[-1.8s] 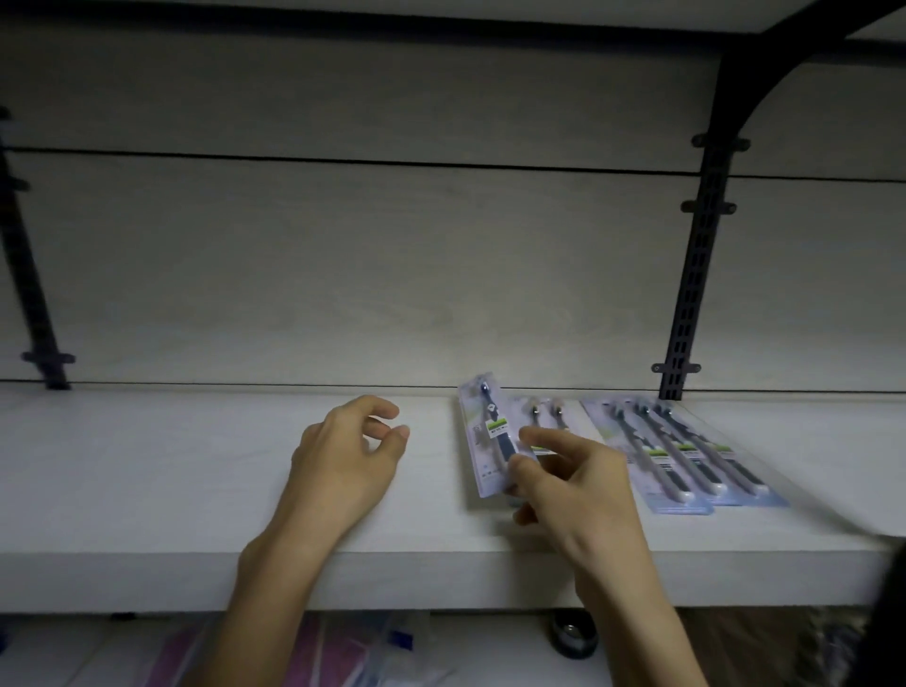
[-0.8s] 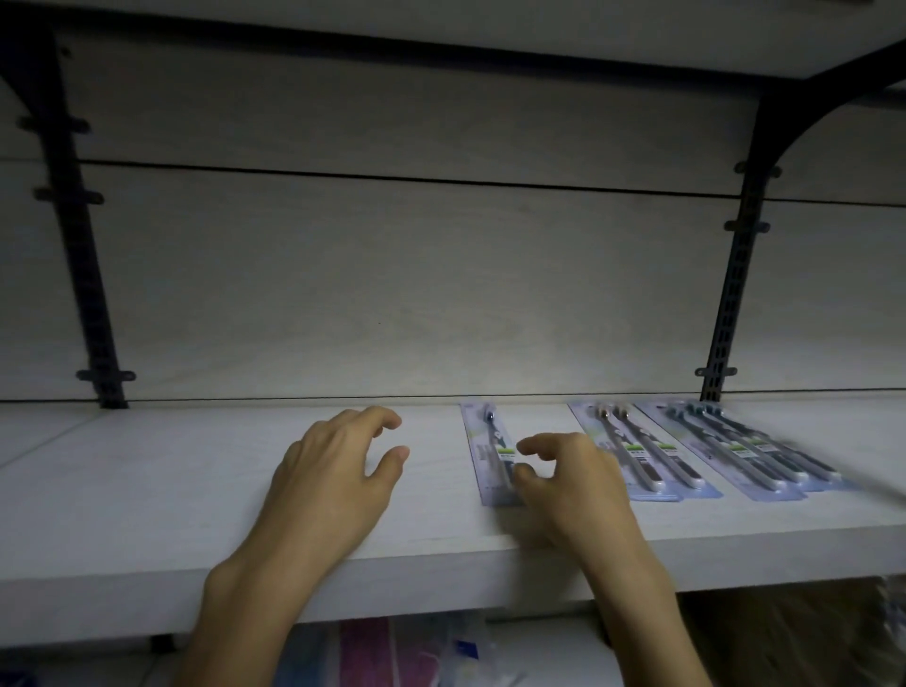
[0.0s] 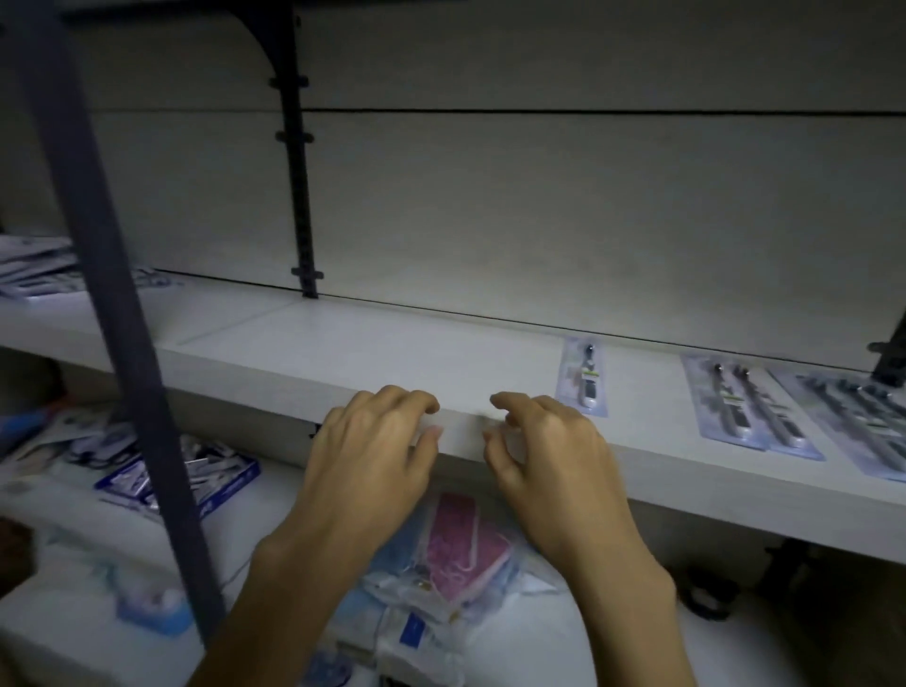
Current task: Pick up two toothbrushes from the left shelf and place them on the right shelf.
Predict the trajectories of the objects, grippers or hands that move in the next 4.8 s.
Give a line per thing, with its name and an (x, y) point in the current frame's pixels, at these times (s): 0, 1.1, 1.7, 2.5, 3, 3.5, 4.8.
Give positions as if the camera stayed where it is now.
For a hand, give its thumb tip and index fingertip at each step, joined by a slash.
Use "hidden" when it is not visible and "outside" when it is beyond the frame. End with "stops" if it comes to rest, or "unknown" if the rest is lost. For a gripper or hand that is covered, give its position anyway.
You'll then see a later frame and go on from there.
green toothbrush pack: hidden (27, 249) (27, 249) (27, 249) (26, 253) (31, 248) (8, 241)
left hand: (434, 423)/(435, 402) outside outside outside outside outside outside
right hand: (489, 418)/(487, 377) outside outside outside outside outside outside

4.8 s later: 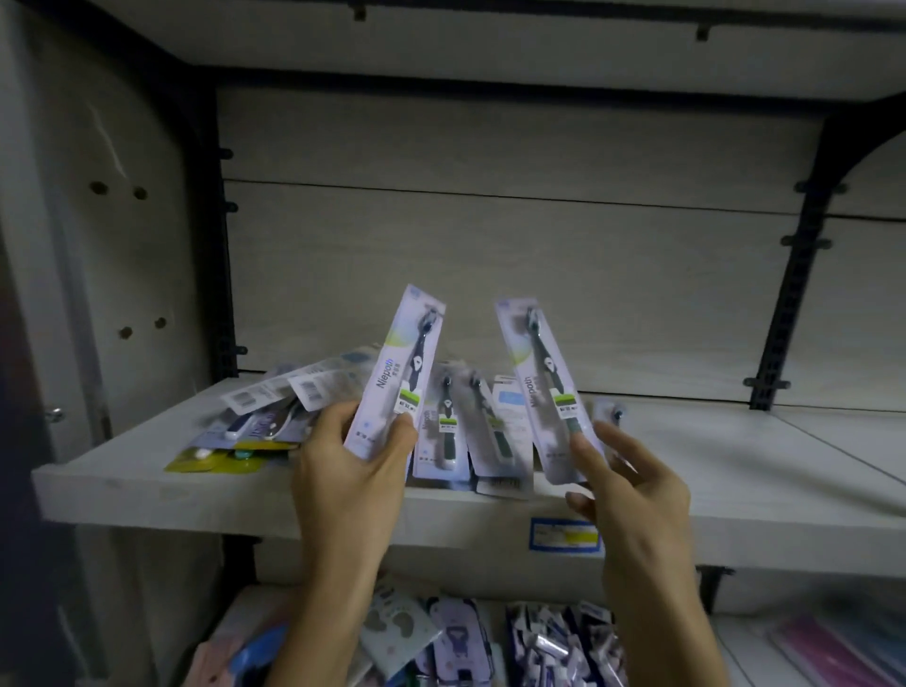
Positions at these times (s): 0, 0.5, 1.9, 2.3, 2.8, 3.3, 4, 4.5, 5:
dark blue toothbrush pack: (401, 374) (534, 487) outside outside outside outside outside outside outside
green toothbrush pack: (549, 390) (694, 488) outside outside outside outside outside outside outside
left hand: (404, 413)/(392, 404) (558, 568)/(534, 554) outside outside outside outside outside outside outside
right hand: (576, 435)/(592, 416) (728, 631)/(741, 594) outside outside outside outside outside outside outside

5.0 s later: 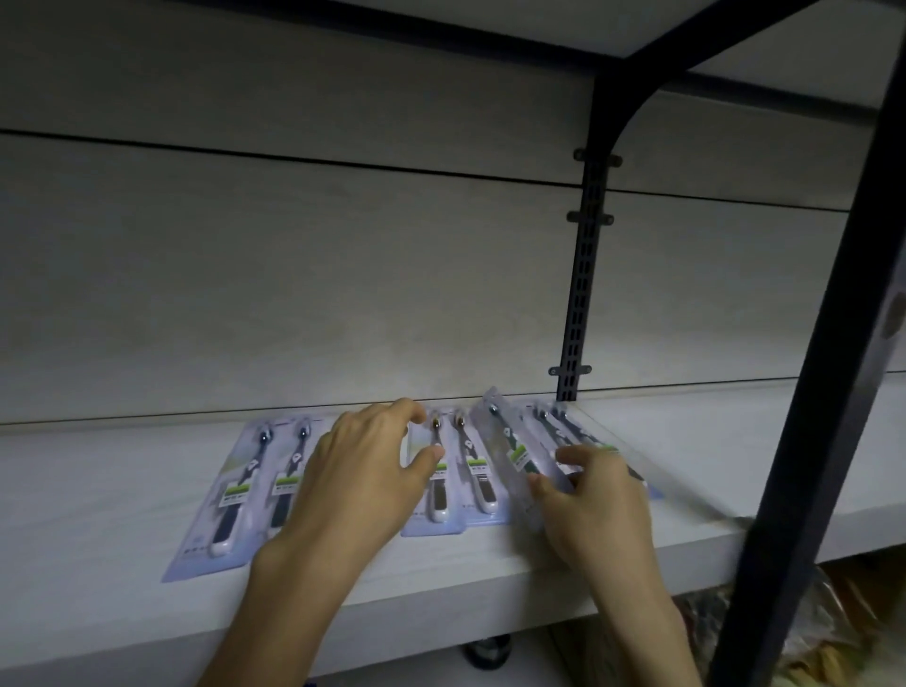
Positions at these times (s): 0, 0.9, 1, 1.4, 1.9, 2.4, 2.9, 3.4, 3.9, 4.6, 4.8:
left hand: (437, 428)/(429, 397) (465, 422)/(454, 399) (471, 426)/(460, 399) (348, 496)/(339, 476) outside unknown
right hand: (537, 468)/(553, 445) (548, 460)/(553, 451) (561, 452)/(564, 444) (464, 456)/(455, 451) (30, 618)/(47, 590) unknown

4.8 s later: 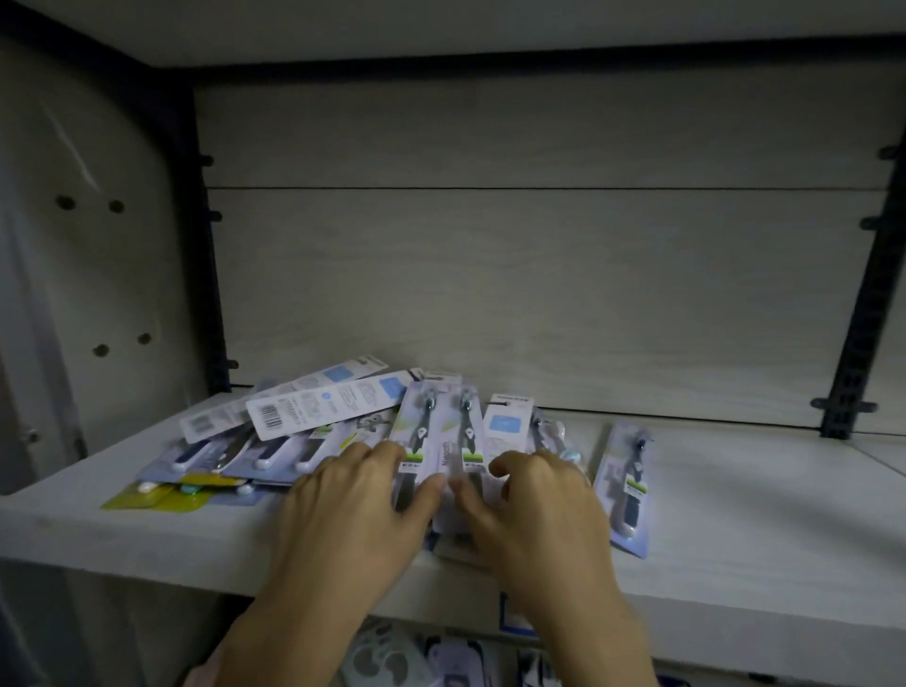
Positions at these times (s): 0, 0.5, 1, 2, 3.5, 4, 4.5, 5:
green toothbrush pack: (418, 442) (426, 435) (430, 407) (604, 589) outside outside outside outside
green toothbrush pack: (466, 450) (479, 452) (532, 449) (889, 664) outside outside hidden outside
left hand: (448, 462)/(413, 441) (431, 450)/(402, 474) (444, 434)/(413, 414) outside outside outside unknown
right hand: (453, 464)/(484, 474) (491, 452)/(507, 466) (557, 464)/(569, 454) outside unknown

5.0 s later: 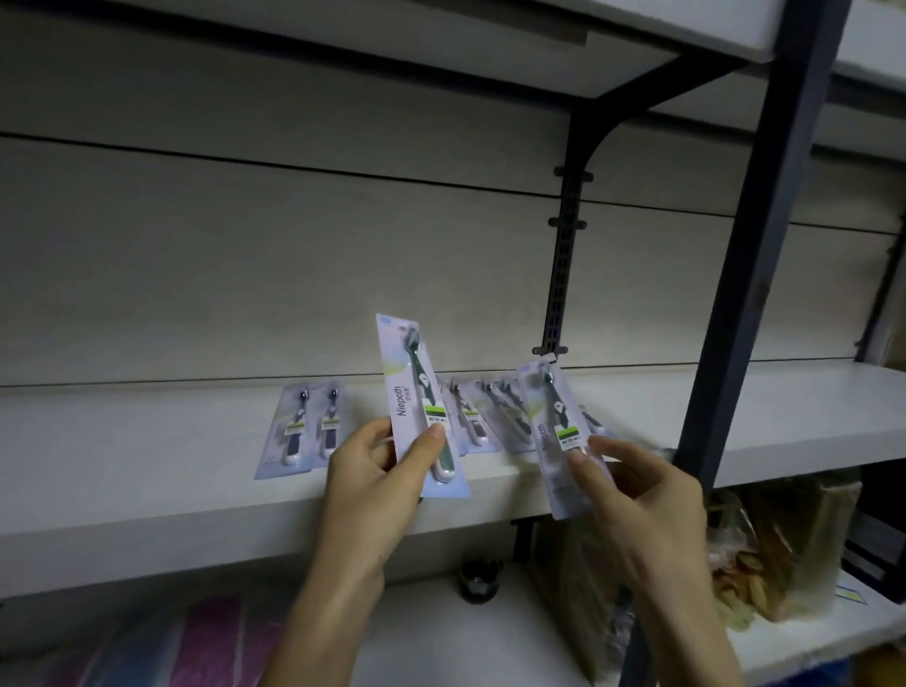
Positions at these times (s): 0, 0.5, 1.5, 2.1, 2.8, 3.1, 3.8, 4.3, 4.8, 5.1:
green toothbrush pack: (422, 407) (403, 368) (397, 363) (430, 367) (456, 376) (473, 380) (504, 397) (500, 406) stops
green toothbrush pack: (561, 435) (504, 398) (466, 405) (484, 408) (502, 407) (513, 404) (524, 408) stops
brown toothbrush pack: (425, 415) (425, 415) (425, 415) hidden hidden (440, 384) (484, 380) (484, 380) (484, 380) hidden
left hand: (439, 423)/(436, 422) (417, 384)/(413, 378) (408, 376)/(407, 374) (439, 380)/(440, 380) (468, 388)/(470, 387) (486, 389)/(483, 382) (522, 394)/(501, 396) (526, 400)/(502, 393) (458, 394)/(444, 374) (309, 420)/(292, 392)
right hand: (569, 451)/(579, 442) (508, 406)/(519, 396) (473, 402)/(480, 390) (501, 416)/(514, 427) (524, 408)/(537, 420) (536, 407)/(548, 419) (569, 380)/(570, 393) (582, 383)/(576, 397) (510, 382)/(514, 388) (365, 405)/(373, 397)

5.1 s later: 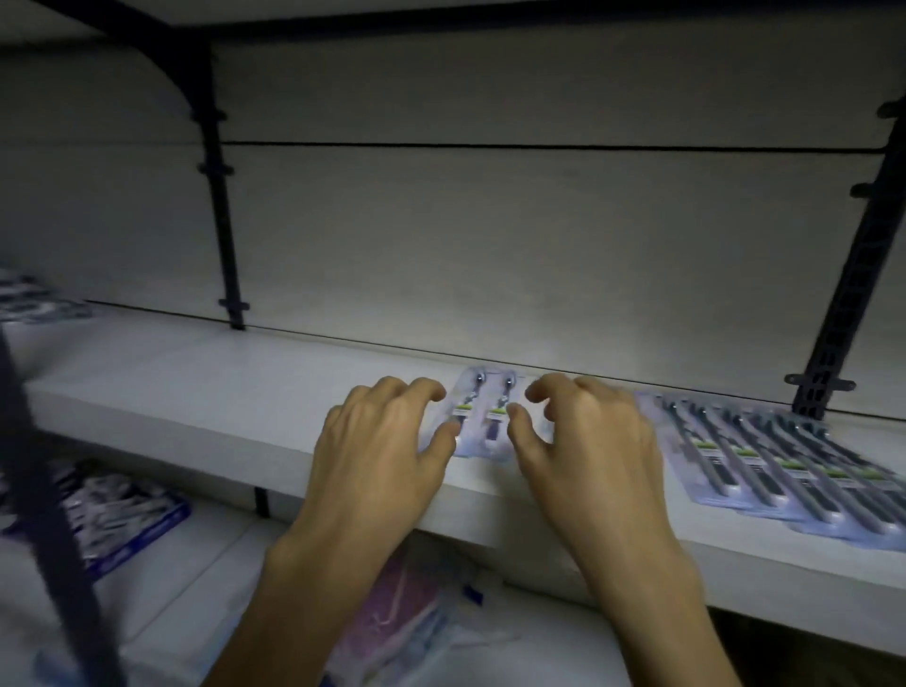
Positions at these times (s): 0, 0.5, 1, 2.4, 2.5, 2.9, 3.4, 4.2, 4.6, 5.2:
left hand: (455, 408)/(446, 376) (2, 425)/(14, 391) outside outside outside outside outside outside outside outside
right hand: (516, 406)/(528, 398) (42, 396)/(93, 368) outside outside outside outside outside outside outside outside

